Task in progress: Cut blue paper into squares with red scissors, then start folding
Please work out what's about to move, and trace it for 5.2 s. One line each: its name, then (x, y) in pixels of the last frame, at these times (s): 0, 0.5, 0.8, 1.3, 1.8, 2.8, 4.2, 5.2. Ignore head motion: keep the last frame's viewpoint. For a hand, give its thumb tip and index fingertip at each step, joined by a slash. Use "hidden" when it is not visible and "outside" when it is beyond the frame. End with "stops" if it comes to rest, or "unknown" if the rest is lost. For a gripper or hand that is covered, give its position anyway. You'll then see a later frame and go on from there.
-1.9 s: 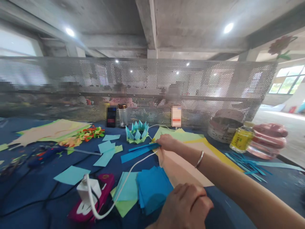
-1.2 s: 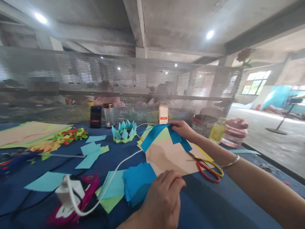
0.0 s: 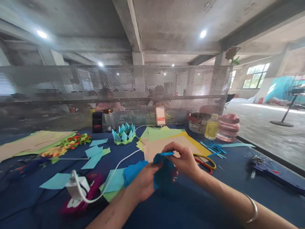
wide blue paper strips: (163, 168) (151, 164) (150, 164) (156, 174) (178, 144) (196, 136) hidden hidden
red and yellow scissors: (204, 162) (204, 162) (204, 162) (204, 162) (204, 162) (204, 162) (204, 162) (210, 155)
left hand: (166, 160)/(170, 162) (155, 158)/(155, 155) (154, 161)/(153, 160) (161, 171)/(168, 164) (161, 158)/(161, 154) (167, 174)/(169, 166) (168, 177)/(168, 166) (168, 177)/(168, 167)
right hand: (165, 154)/(163, 155) (157, 172)/(152, 172) (159, 169)/(154, 172) (163, 174)/(148, 166) (178, 146)/(173, 144) (191, 137)/(192, 133) (201, 144)/(200, 145) (215, 151)/(211, 150)

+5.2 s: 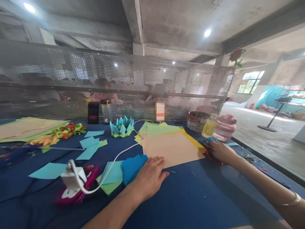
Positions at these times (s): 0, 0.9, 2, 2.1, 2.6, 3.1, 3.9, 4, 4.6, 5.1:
large peach paper sheet: (171, 148) (171, 148) (171, 148) (171, 148) (171, 148) (171, 148) (171, 148) (171, 148) (171, 148) (155, 133)
large yellow paper sheet: (192, 139) hidden (170, 135) (168, 137) (168, 133) (167, 137) (164, 143) (167, 146) (182, 167) (185, 173)
left hand: (168, 172)/(168, 162) (159, 166)/(159, 162) (159, 165)/(160, 163) (159, 165)/(160, 163) (159, 165)/(160, 163) (158, 162)/(159, 158) (152, 151)/(155, 148) (155, 154)/(159, 150) (174, 186)/(181, 185) (181, 192)/(180, 195)
right hand: (213, 149)/(209, 148) (167, 134)/(167, 132) (181, 139)/(179, 142) (180, 143)/(179, 145) (181, 140)/(180, 141) (180, 143)/(177, 145) (176, 142)/(174, 148) (177, 138)/(175, 143) (155, 146)/(154, 140) (157, 147)/(156, 142)

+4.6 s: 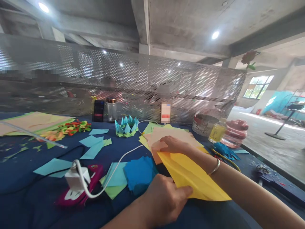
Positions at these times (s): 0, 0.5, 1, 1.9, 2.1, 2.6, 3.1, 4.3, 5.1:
large peach paper sheet: (171, 135) (167, 137) (167, 134) (182, 150) (196, 163) (208, 174) (192, 170) (180, 154) (175, 152)
large yellow paper sheet: (193, 176) (199, 184) (199, 182) (192, 174) (204, 188) (255, 204) (162, 155) (195, 150) (198, 144)
left hand: (185, 196)/(191, 196) (192, 204)/(191, 207) (191, 202)/(193, 203) (178, 184)/(184, 180) (175, 180)/(180, 179) (171, 182)/(185, 165) (173, 180)/(189, 175) (161, 159)/(166, 140) (157, 155)/(156, 150)
right hand: (160, 149)/(160, 143) (163, 150)/(161, 145) (175, 134)/(178, 138) (200, 160)/(190, 156) (214, 179)/(198, 172) (207, 208)/(197, 194) (214, 188)/(202, 175) (208, 137)/(204, 139) (196, 157)/(190, 159)

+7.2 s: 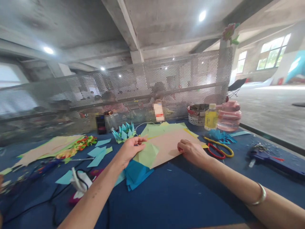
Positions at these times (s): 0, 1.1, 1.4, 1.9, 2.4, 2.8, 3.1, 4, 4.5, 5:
large peach paper sheet: (171, 145) (166, 143) (166, 143) (178, 151) (190, 182) (191, 185) (189, 184) (188, 182) (191, 183) (186, 183)
small creased green paper square: (148, 154) (140, 137) (137, 137) (153, 154) (163, 204) (161, 215) (161, 208) (161, 210) (159, 206) (155, 214)
left hand: (148, 144)/(147, 141) (137, 137)/(136, 136) (134, 136)/(134, 135) (150, 147)/(149, 147) (157, 201)/(161, 188) (150, 199)/(157, 186) outside/(172, 213) outside/(171, 220) outside/(170, 221) outside/(157, 209)
right hand: (185, 150)/(180, 152) (168, 155)/(169, 159) (171, 154)/(173, 158) (181, 166)/(178, 172) (203, 227)/(188, 223) outside/(188, 226) outside/(190, 227) outside/(186, 224) outside/(170, 224) outside/(171, 225)

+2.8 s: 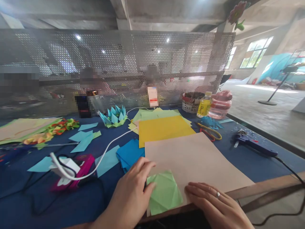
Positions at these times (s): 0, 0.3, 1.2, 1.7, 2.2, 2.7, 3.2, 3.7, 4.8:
small creased green paper square: (164, 191) (164, 186) (163, 188) (161, 184) (159, 193) stops
left hand: (149, 179)/(157, 167) (166, 210)/(173, 189) (156, 207)/(171, 195) (162, 216)/(170, 195) (148, 209)/(157, 187) (145, 201)/(153, 181) (147, 201)/(154, 178) (145, 211)/(156, 199) (150, 216)/(149, 189)
right hand: (202, 205)/(188, 197) (203, 202)/(189, 198) (197, 202)/(186, 196) (187, 209)/(171, 198) (188, 211)/(172, 199) (184, 207)/(171, 200) (187, 212)/(171, 201) (183, 214)/(171, 201) (184, 211)/(171, 197)

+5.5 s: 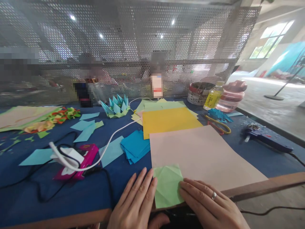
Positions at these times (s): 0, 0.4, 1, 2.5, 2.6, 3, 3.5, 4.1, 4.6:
large peach paper sheet: (197, 157) (197, 157) (198, 157) (204, 161) (205, 163) (200, 154) (176, 124) (190, 142) (195, 154)
small creased green paper square: (168, 186) (168, 176) (169, 174) (176, 194) (176, 195) (171, 185) (160, 144) (161, 169) (160, 184)
left hand: (167, 215)/(157, 180) (180, 210)/(179, 183) (171, 195)/(181, 182) (186, 181)/(184, 170) (190, 187)/(188, 174) (189, 179)/(185, 166) (171, 142)/(167, 136) (171, 165)/(174, 152) (174, 178)/(176, 164)
right hand: (196, 206)/(181, 193) (192, 203)/(180, 191) (197, 198)/(182, 191) (198, 202)/(186, 195) (208, 209)/(189, 197) (196, 201)/(185, 191) (225, 175)/(210, 166) (188, 172)/(177, 158) (181, 185)/(167, 175)

